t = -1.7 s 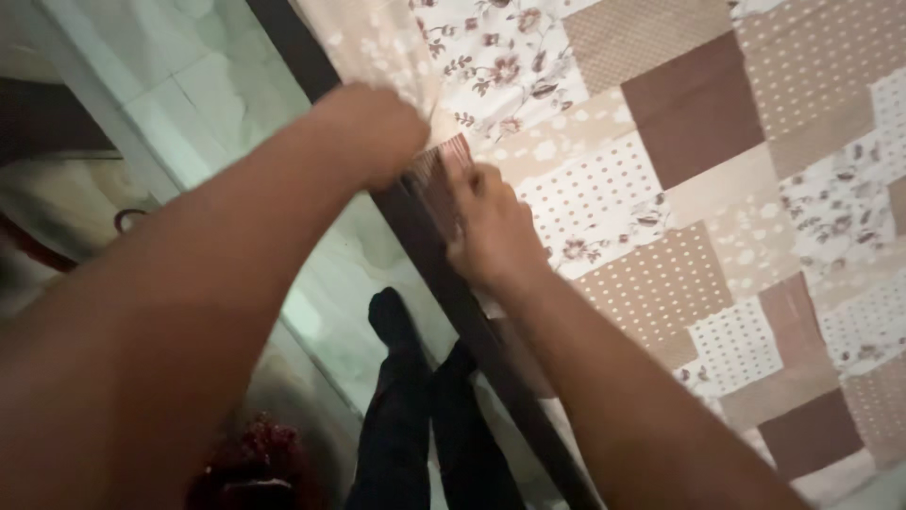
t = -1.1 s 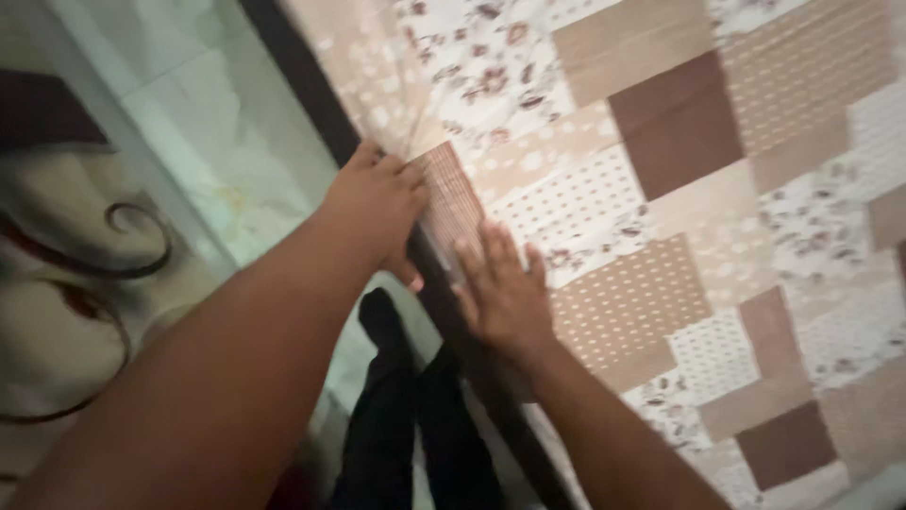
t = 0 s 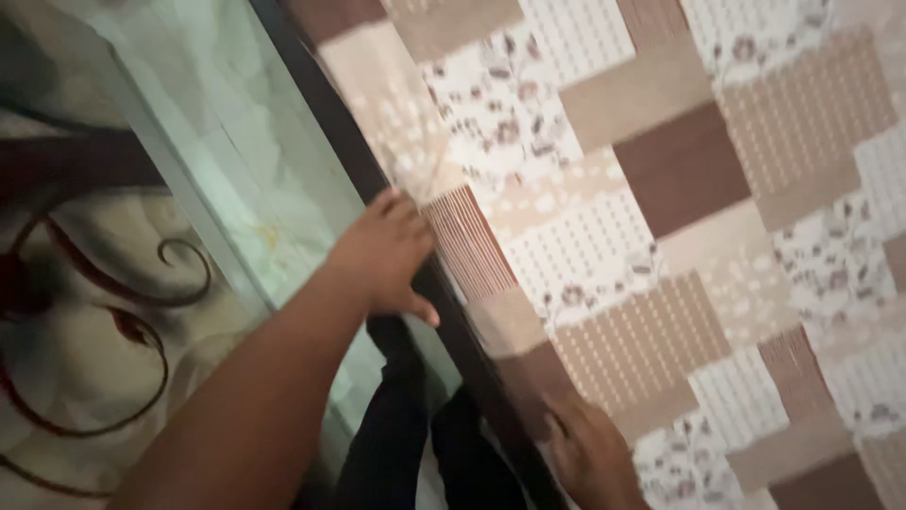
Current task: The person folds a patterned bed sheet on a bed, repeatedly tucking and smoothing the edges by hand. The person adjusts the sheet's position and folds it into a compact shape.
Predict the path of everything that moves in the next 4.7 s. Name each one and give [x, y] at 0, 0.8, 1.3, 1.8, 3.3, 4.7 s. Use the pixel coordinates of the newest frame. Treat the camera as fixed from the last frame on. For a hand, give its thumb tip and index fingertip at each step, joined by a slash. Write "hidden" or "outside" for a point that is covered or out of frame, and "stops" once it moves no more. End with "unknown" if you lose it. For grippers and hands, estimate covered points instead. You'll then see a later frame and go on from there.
brown and white patchwork bed sheet: [665, 213] [582, 116] [595, 28] outside outside outside
left hand: [428, 325]/[420, 238] [367, 133]/[369, 135] [286, 40]/[301, 31] [309, 42]/[312, 52] outside [283, 4]/outside
right hand: [578, 398]/[588, 376] [331, 180]/[352, 159] [329, 159]/[374, 143] [316, 183]/[385, 162] [321, 16]/outside [343, 82]/outside

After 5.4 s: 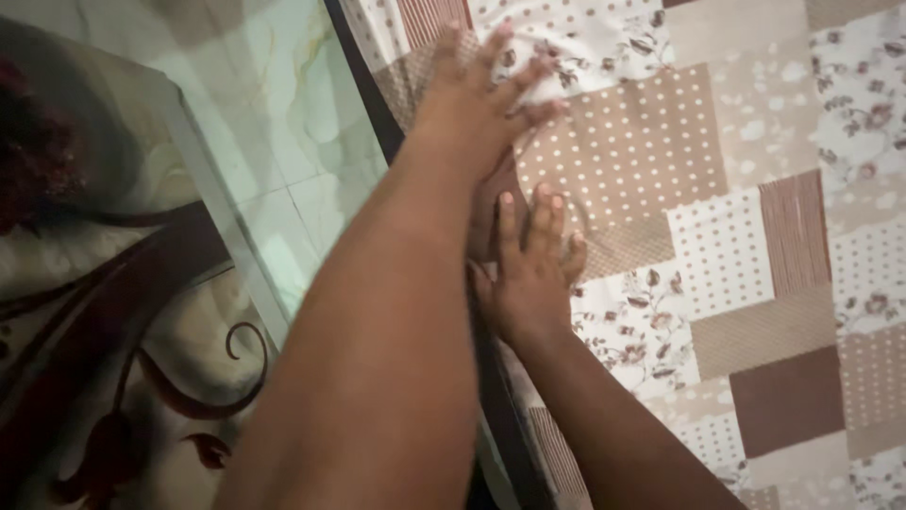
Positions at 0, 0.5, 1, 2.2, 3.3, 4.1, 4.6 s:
brown and white patchwork bed sheet: [701, 234] [720, 223] [709, 217] [698, 235] outside outside outside
left hand: [506, 147]/[554, 99] [452, 231]/[523, 87] [456, 213]/[519, 82] [459, 202]/[459, 78] [480, 36]/outside [457, 41]/outside [469, 31]/outside
right hand: [473, 270]/[508, 196] [498, 320]/[500, 243] [495, 322]/[492, 250] [495, 303]/[518, 241] [439, 95]/[471, 6] [409, 94]/outside [401, 83]/outside

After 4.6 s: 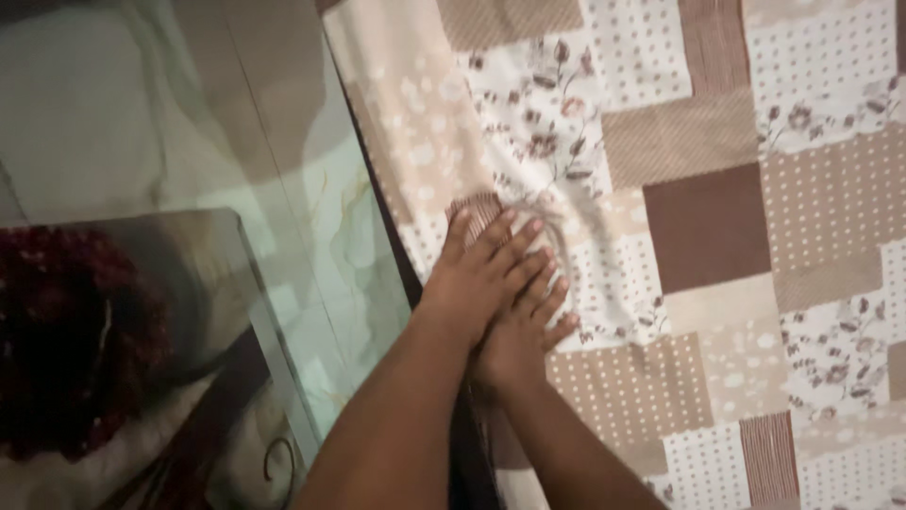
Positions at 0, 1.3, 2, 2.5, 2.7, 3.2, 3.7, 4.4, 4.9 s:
brown and white patchwork bed sheet: [672, 241] [682, 311] [693, 325] [700, 331] [704, 333] [694, 311] [686, 316] [675, 265] [677, 196]
left hand: [512, 295]/[546, 250] [496, 315]/[532, 256] [488, 367]/[531, 283] [517, 363]/[565, 324] [476, 400]/[570, 353] [490, 407]/[559, 356] [450, 388]/[467, 343] [418, 303]/[434, 279] [432, 302]/[440, 296]
right hand: [454, 321]/[518, 259] [463, 370]/[506, 282] [487, 419]/[523, 336] [497, 475]/[519, 365] [501, 476]/[526, 376] [504, 455]/[523, 362] [467, 458]/[488, 377] [403, 324]/[415, 326] [421, 324]/[441, 304]

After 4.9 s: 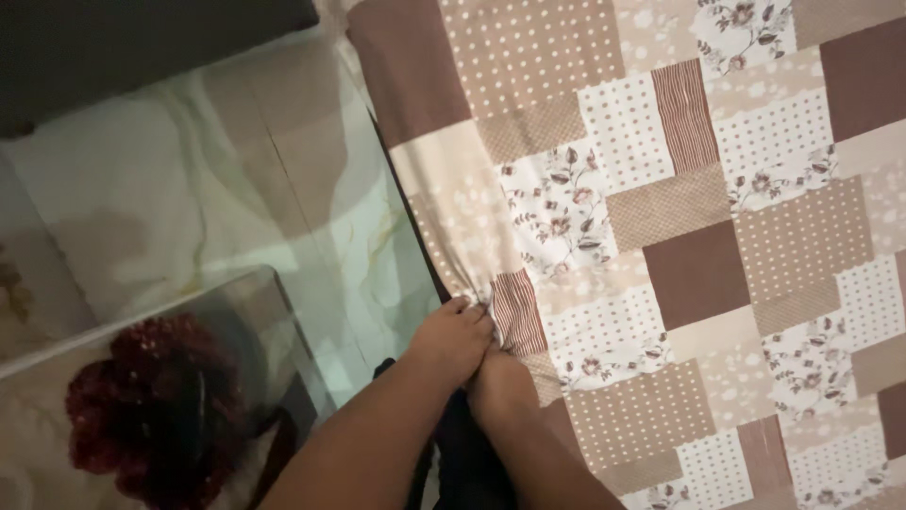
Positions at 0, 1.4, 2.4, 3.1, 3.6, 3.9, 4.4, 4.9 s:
brown and white patchwork bed sheet: [672, 255] [648, 264] outside outside outside outside outside outside
left hand: [480, 350]/[484, 343] [539, 381]/[545, 378] outside outside outside outside [567, 407]/[557, 380] [586, 353]/[572, 360]
right hand: [471, 368]/[485, 349] [519, 389]/[518, 394] outside outside outside outside outside [529, 485]/[525, 470]

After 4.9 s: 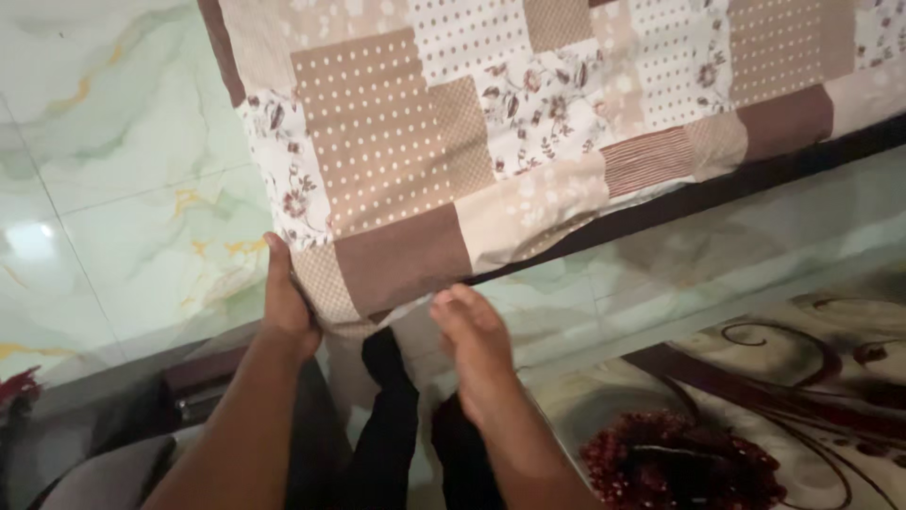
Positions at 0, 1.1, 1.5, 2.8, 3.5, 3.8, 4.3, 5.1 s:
brown and white patchwork bed sheet: [524, 113] [459, 150] [460, 139] [468, 173] [508, 160] [511, 153] [527, 128] [534, 126]
left hand: [268, 235]/[322, 223] [345, 299]/[343, 261] [337, 269]/[326, 249] [464, 318]/[431, 275] [452, 341]/[430, 281] [514, 345]/[506, 283] [548, 292]/[528, 232] [421, 324]/[407, 277]
right hand: [447, 305]/[445, 295] [388, 295]/[391, 295] [453, 293]/[468, 259] [469, 316]/[470, 260] [534, 318]/[536, 261] [528, 309]/[539, 240] [544, 260]/[531, 237] [628, 267]/[629, 210]

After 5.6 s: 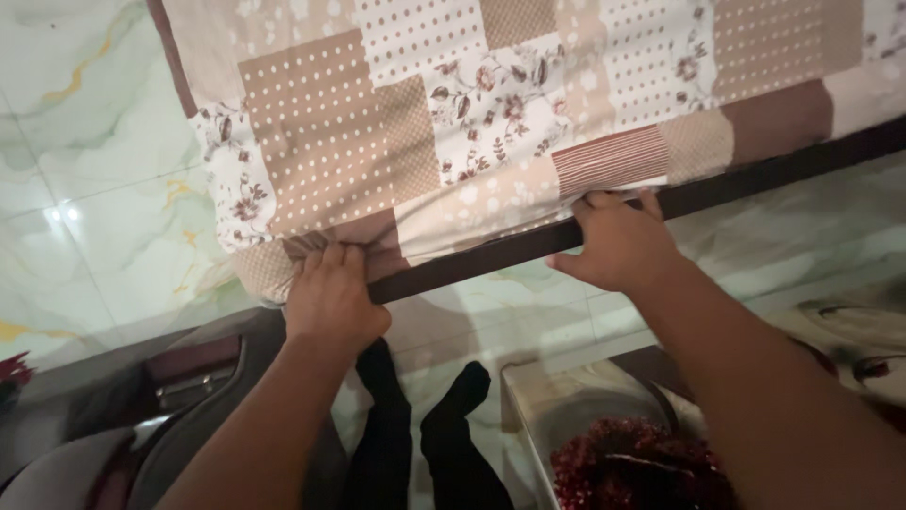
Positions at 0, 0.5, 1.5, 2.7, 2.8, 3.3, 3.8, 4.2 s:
brown and white patchwork bed sheet: [488, 113] [488, 116] [459, 137] [458, 111] [458, 118] [451, 179] [461, 182] [460, 164]
left hand: [362, 306]/[353, 267] [316, 318]/[313, 307] [281, 322]/[292, 304] [299, 328]/[287, 288] [307, 329]/[299, 291] [354, 333]/[330, 269] [327, 343]/[303, 295] [304, 328]/[300, 283]
right hand: [556, 265]/[579, 205] [403, 334]/[402, 273] [436, 277]/[423, 271] [335, 337]/[359, 276] [348, 336]/[364, 275] [370, 349]/[355, 273] [410, 330]/[403, 265] [407, 331]/[419, 246]

